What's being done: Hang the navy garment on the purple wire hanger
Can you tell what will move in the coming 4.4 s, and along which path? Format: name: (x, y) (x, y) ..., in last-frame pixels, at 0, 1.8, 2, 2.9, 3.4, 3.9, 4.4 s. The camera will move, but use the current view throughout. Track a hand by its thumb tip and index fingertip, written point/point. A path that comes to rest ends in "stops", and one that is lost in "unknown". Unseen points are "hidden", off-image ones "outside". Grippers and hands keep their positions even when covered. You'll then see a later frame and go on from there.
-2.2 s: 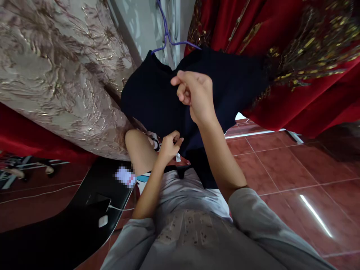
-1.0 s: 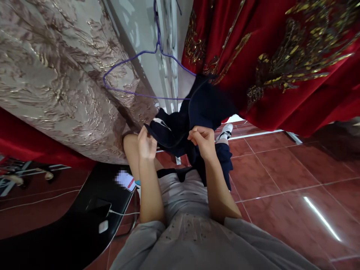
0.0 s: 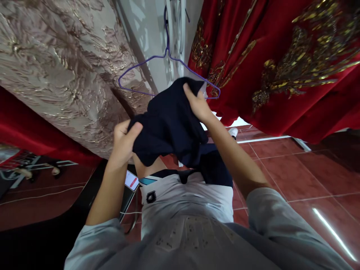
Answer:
navy garment: (172, 124) (181, 112) (184, 111) (152, 162) (178, 106) (183, 117) (182, 117)
purple wire hanger: (168, 56) (171, 56) (173, 51) (137, 108) (207, 33) (186, 55) (186, 55)
left hand: (140, 123)/(141, 130) (145, 73)/(137, 74) (150, 73)/(143, 75) (170, 104)/(158, 112) (120, 98)/(141, 103) (148, 122)/(145, 115) (152, 134)/(143, 127)

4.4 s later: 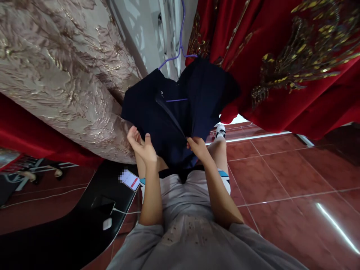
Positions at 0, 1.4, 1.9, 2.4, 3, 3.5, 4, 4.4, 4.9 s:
navy garment: (180, 116) (183, 105) (194, 123) (188, 131) (177, 129) (193, 112) (188, 114) (195, 108) (149, 147)
purple wire hanger: (181, 52) (181, 52) (181, 52) (181, 52) (185, 53) (179, 50) (177, 53) (172, 25) (137, 110)
right hand: (186, 138)/(188, 145) (176, 115)/(179, 123) (184, 138)/(184, 127) (187, 101)/(184, 98) (199, 106)/(198, 106) unknown

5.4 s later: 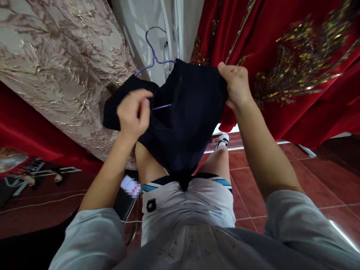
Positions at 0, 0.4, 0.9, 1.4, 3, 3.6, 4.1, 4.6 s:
navy garment: (180, 113) (182, 123) (186, 115) (183, 118) (188, 117) (191, 126) (178, 153) (181, 141)
purple wire hanger: (155, 62) (172, 68) (173, 71) stops
left hand: (148, 105)/(151, 97) (167, 129)/(169, 125) (179, 139)/(171, 133) (182, 148)/(180, 149) unknown
right hand: (217, 62)/(217, 81) (239, 75)/(239, 92) (187, 141)/(187, 148) (181, 145)/(181, 152) (188, 133)/(189, 140) (173, 142)/(177, 129) (179, 140)/(181, 143) (184, 109)/(186, 114)

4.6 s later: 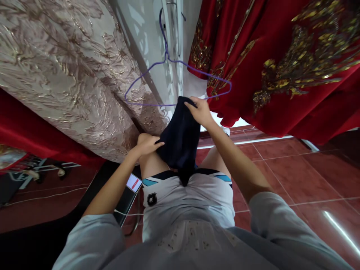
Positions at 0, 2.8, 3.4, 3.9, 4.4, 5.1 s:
navy garment: (181, 137) (175, 108) (181, 121) (181, 115) (184, 111) (184, 110)
purple wire hanger: (167, 59) (207, 54) (184, 56) stops
left hand: (164, 143)/(159, 145) (137, 104)/(155, 100) unknown
right hand: (185, 102)/(186, 107) (210, 100)/(226, 72) (204, 108)/(209, 75) (182, 138)/(186, 149) (188, 137)/(191, 148) (187, 139)/(188, 141)

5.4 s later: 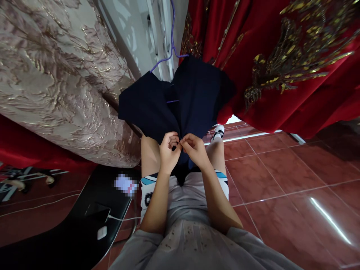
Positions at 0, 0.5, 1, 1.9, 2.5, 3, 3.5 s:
navy garment: (177, 109) (177, 106) (174, 111) (175, 109) (177, 108) (174, 111) (188, 123)
left hand: (181, 142)/(177, 135) (184, 141)/(179, 136) (178, 134)/(178, 131) (158, 97)/(149, 93) (177, 119)/(176, 117) (117, 63)/(120, 67) (166, 113)/(165, 115)
right hand: (181, 141)/(183, 144) (187, 133)/(187, 141) (177, 81)/(176, 95) (173, 114)/(175, 122) (173, 67)/(176, 83) (174, 107)/(177, 112) (206, 129)/(205, 136)

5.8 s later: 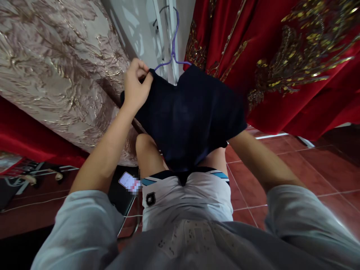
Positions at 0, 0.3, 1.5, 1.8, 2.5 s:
navy garment: (183, 116) (183, 115) (168, 123) (179, 109) (178, 114)
purple wire hanger: (173, 60) (176, 59) (136, 72) (160, 47) (165, 62)
left hand: (153, 71)/(145, 72) (152, 71)/(144, 77) (137, 79)/(127, 66) (159, 121)/(166, 114) (174, 138)/(180, 135)

